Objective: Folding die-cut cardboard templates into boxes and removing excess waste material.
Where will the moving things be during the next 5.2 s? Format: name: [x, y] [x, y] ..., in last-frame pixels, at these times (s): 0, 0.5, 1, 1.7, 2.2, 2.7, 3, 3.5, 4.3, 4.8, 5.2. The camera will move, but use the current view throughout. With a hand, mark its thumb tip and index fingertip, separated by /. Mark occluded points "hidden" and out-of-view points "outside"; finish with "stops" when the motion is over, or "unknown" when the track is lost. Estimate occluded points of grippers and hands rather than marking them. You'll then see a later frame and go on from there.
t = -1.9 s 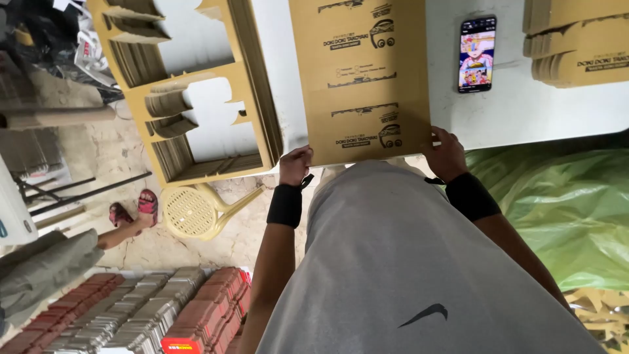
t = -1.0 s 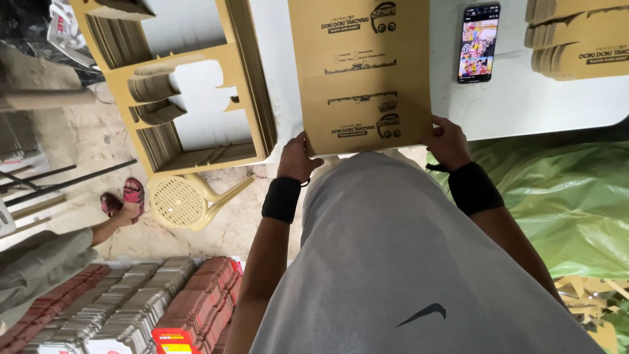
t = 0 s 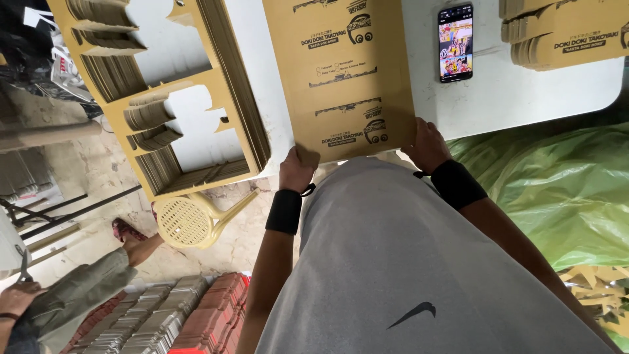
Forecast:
bunch of printed brown die-cut cardboard sheets: [340, 64] [341, 61] [341, 47] [336, 42] [338, 46] [341, 55] [336, 57] [334, 54] [337, 48] [334, 32] [332, 36]
left hand: [317, 167]/[300, 148] [316, 158]/[302, 148] [318, 149]/[305, 147] [320, 146]/[306, 144] [308, 146]/[303, 145] [310, 137]/[304, 137] [311, 133]/[303, 136] [318, 139]/[302, 139] [296, 136]/[298, 134] [274, 111]/[277, 98] [298, 97]/[271, 66]
right hand: [400, 146]/[416, 122] [399, 147]/[416, 120] [400, 146]/[416, 119] [399, 146]/[416, 118] [401, 146]/[415, 120] [398, 151]/[416, 119] [414, 113]/[422, 111] [399, 138]/[420, 104] [412, 140]/[406, 105] [418, 83]/[422, 77] [422, 48]/[422, 56]

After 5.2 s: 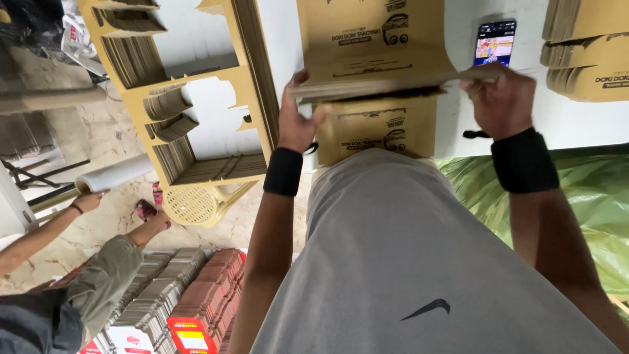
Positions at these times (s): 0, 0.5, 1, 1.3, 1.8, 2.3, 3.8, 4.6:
bunch of printed brown die-cut cardboard sheets: [374, 49] [371, 19] outside outside outside outside [376, 42] [373, 58]
left hand: [329, 107]/[305, 72] [323, 35]/[315, 33] outside outside [324, 6]/[300, 18] [327, 16]/[304, 25] [300, 128]/[312, 122] [336, 172]/[312, 134]
right hand: [466, 74]/[464, 81] [475, 23]/outside outside outside outside [416, 1]/outside [468, 101]/[455, 95] [419, 161]/[423, 127]

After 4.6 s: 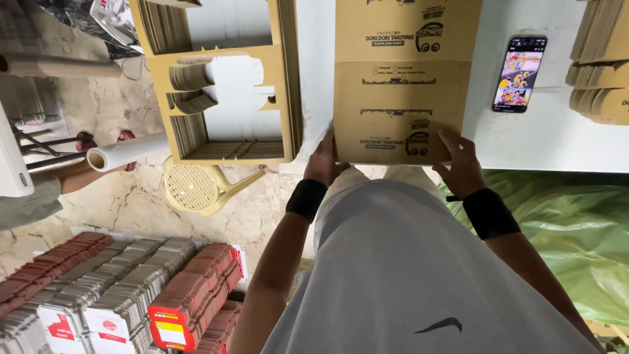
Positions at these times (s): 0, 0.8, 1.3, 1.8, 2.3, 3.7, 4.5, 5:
bunch of printed brown die-cut cardboard sheets: [403, 57] [403, 65] [401, 75] [402, 80] [401, 74] [400, 66] [404, 63] [407, 55]
left hand: [351, 167]/[332, 126] [353, 152]/[337, 134] [346, 145]/[340, 139] [349, 146]/[339, 139] [350, 142]/[339, 137] [342, 114]/[332, 117] [349, 91]/[338, 92] [347, 93]/[338, 94]
right hand: [435, 166]/[443, 132] [436, 166]/[441, 133] [436, 165]/[442, 132] [355, 142]/[367, 158] [351, 148]/[365, 154] [360, 140]/[367, 151] [402, 122]/[406, 139] [353, 98]/[360, 110]

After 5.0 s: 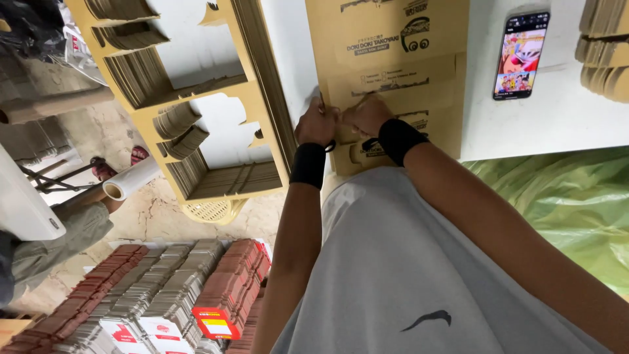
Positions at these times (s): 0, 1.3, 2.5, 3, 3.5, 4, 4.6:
left hand: [334, 111]/[325, 111] [331, 102]/[323, 106] [334, 134]/[321, 118] [338, 136]/[327, 132] [340, 134]/[329, 131] [335, 128]/[331, 137] [340, 133]/[330, 129]
right hand: [339, 116]/[349, 127] [346, 119]/[346, 127] [366, 120]/[363, 133] [340, 141]/[360, 154] [350, 139]/[363, 149] [347, 136]/[361, 148] [350, 150]/[362, 154]

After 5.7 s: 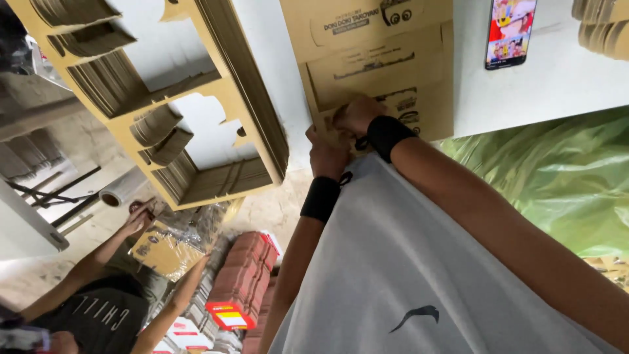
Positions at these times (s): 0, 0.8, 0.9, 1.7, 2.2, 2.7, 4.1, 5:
bunch of printed brown die-cut cardboard sheets: [374, 47] [375, 46] [373, 42] [361, 46] [365, 38] [365, 33] [367, 40] [364, 45]
left hand: [347, 135]/[319, 128] [360, 135]/[317, 103] [408, 100]/[379, 50] [436, 113]/[401, 57] [441, 108]/[402, 54] [428, 137]/[426, 72] [416, 122]/[422, 58] [419, 119]/[422, 60]
right hand: [330, 125]/[350, 129] [427, 110]/[427, 112] [427, 105]/[431, 109] [444, 115]/[440, 108] [439, 112]/[437, 113] [438, 122]/[426, 126] [431, 106]/[421, 115] [416, 130]/[417, 128]

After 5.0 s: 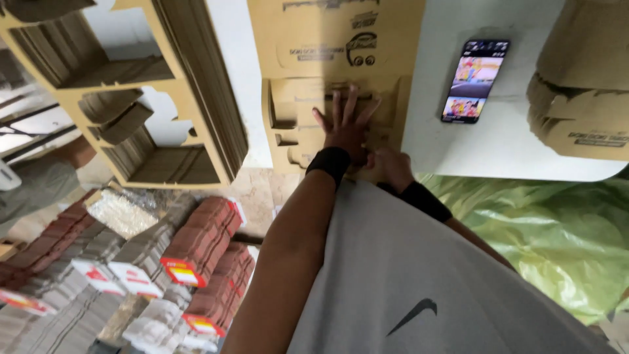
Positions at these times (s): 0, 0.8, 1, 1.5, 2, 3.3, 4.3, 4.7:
left hand: [369, 154]/[380, 102] [361, 154]/[379, 103] [379, 148]/[368, 91] [381, 146]/[368, 93] [373, 138]/[368, 90] [371, 143]/[368, 89] [380, 115]/[337, 46] [380, 100]/[337, 43]
right hand: [370, 158]/[374, 155] [391, 140]/[410, 137] [385, 136]/[400, 139] [385, 135]/[392, 150] [383, 133]/[388, 151] [397, 127]/[388, 144] [379, 82]/[384, 85] [382, 76]/[399, 96]

